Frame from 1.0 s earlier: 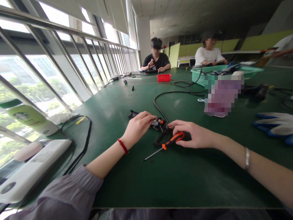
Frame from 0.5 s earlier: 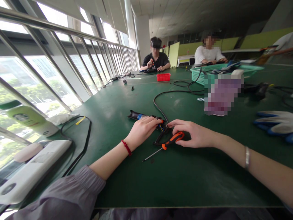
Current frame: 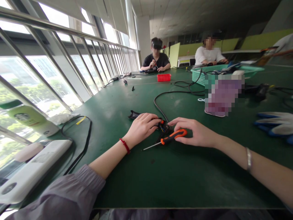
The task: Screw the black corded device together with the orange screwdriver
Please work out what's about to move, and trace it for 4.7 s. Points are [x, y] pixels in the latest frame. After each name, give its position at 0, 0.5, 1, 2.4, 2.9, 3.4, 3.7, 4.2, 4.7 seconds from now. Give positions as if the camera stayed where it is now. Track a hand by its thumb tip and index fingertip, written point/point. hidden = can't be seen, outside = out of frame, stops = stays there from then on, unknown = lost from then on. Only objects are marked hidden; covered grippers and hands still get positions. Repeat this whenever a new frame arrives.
orange and black screwdriver: [168, 139] [187, 115] [185, 114] [184, 117] [183, 117] [184, 116] [184, 116] [184, 118] [183, 118]
left hand: [157, 126]/[160, 121] [157, 127]/[148, 120] [155, 127]/[148, 121] [155, 126]/[148, 121] [155, 127]/[148, 121] [155, 127]/[148, 121] [155, 126]/[148, 121] [152, 126]/[153, 123] [152, 126]/[152, 124]
right hand: [177, 140]/[177, 136] [192, 113]/[194, 113] [189, 113]/[191, 113] [187, 116]/[190, 116] [188, 117]/[191, 116] [196, 108]/[193, 118] [193, 111]/[193, 117] [188, 118]/[193, 119] [187, 120]/[195, 120]

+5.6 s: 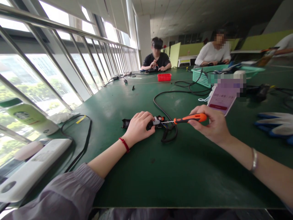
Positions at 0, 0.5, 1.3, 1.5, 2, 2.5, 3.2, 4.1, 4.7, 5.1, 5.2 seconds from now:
left hand: [153, 126]/[154, 123] [152, 125]/[153, 123] [152, 125]/[153, 122] [152, 125]/[153, 122] [152, 125]/[153, 122] [152, 125]/[153, 122] [152, 125]/[153, 122] [153, 126]/[154, 121] [155, 127]/[151, 117] stops
right hand: [187, 122]/[197, 123] [188, 121]/[194, 119] [187, 122]/[196, 124] [187, 121]/[193, 120] [188, 122]/[193, 121] [188, 122]/[195, 125] [188, 121]/[190, 119] [188, 121]/[196, 124] [188, 122]/[193, 123] [189, 121]/[192, 120] [189, 120]/[191, 117]

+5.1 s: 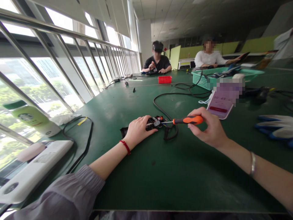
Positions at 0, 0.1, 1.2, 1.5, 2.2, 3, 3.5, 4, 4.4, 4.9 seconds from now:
orange and black screwdriver: [182, 121] [183, 121] [184, 120] [182, 120] [180, 123] [187, 127] [179, 124] [177, 122] [176, 126] [180, 123]
left hand: [156, 130]/[151, 119] [156, 130]/[152, 119] [155, 130]/[152, 119] [155, 130]/[152, 119] [155, 130]/[152, 119] [157, 132]/[156, 119] [153, 126]/[150, 115] [151, 124]/[147, 115] [151, 122]/[147, 115] [154, 121]/[150, 115]
right hand: [189, 124]/[192, 123] [189, 123]/[191, 120] [192, 119]/[202, 127] [189, 119]/[200, 128] [186, 124]/[194, 127] [189, 128]/[200, 132] [183, 127]/[191, 128] [182, 122]/[191, 128] [179, 127]/[190, 133] [183, 125]/[192, 131]

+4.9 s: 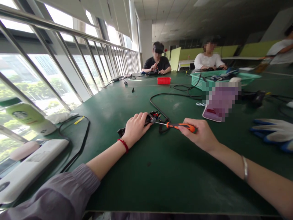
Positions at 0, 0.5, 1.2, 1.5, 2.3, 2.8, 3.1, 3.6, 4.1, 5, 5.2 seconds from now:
orange and black screwdriver: [176, 126] [175, 127] [173, 120] [173, 126] [173, 127] [173, 127] [173, 128] [173, 126] [173, 122] [173, 126] [173, 126]
right hand: [178, 128]/[187, 134] [179, 127]/[185, 134] [180, 123]/[183, 120] [179, 124]/[189, 134] [177, 129]/[188, 136] [178, 129]/[186, 133] [177, 130]/[187, 137] [178, 129]/[185, 133] [180, 127]/[184, 126] [179, 130]/[185, 132] [179, 130]/[185, 133]

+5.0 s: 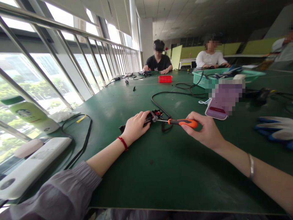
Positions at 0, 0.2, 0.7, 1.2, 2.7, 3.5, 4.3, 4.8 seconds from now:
orange and black screwdriver: [177, 122] [177, 122] [177, 120] [176, 120] [177, 121] [175, 124] [171, 133] [172, 133]
black corded device: [141, 121] [141, 121] [141, 121] [140, 121] [141, 121] [139, 121] [97, 114] [99, 113]
left hand: [148, 123]/[149, 113] [148, 123]/[149, 113] [148, 123]/[149, 113] [148, 122]/[149, 112] [148, 123]/[148, 111] [147, 122]/[145, 112] [108, 110]/[103, 106] [108, 110]/[106, 105]
right hand: [182, 126]/[189, 128] [182, 126]/[189, 129] [183, 125]/[188, 125] [182, 126]/[188, 127] [183, 124]/[187, 127] [178, 132]/[170, 121] [179, 143]/[166, 136] [179, 143]/[166, 136]

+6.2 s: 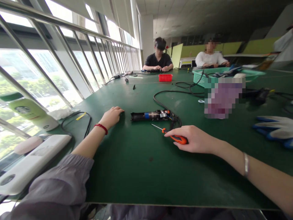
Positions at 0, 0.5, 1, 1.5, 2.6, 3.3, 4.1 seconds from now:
orange and black screwdriver: [170, 134] [182, 127] [187, 115] [184, 118] [186, 124] [187, 125] [184, 126]
left hand: [118, 115]/[124, 112] [120, 115]/[124, 115] [121, 115]/[123, 117] [151, 130]/[153, 132] [158, 129]/[158, 132] [151, 118]/[152, 118] [149, 123]/[152, 121]
right hand: [177, 145]/[165, 138] [181, 132]/[176, 128] [186, 117]/[182, 116] [183, 119]/[180, 120] [185, 124]/[182, 128] [187, 123]/[182, 128] [183, 128]/[179, 130]

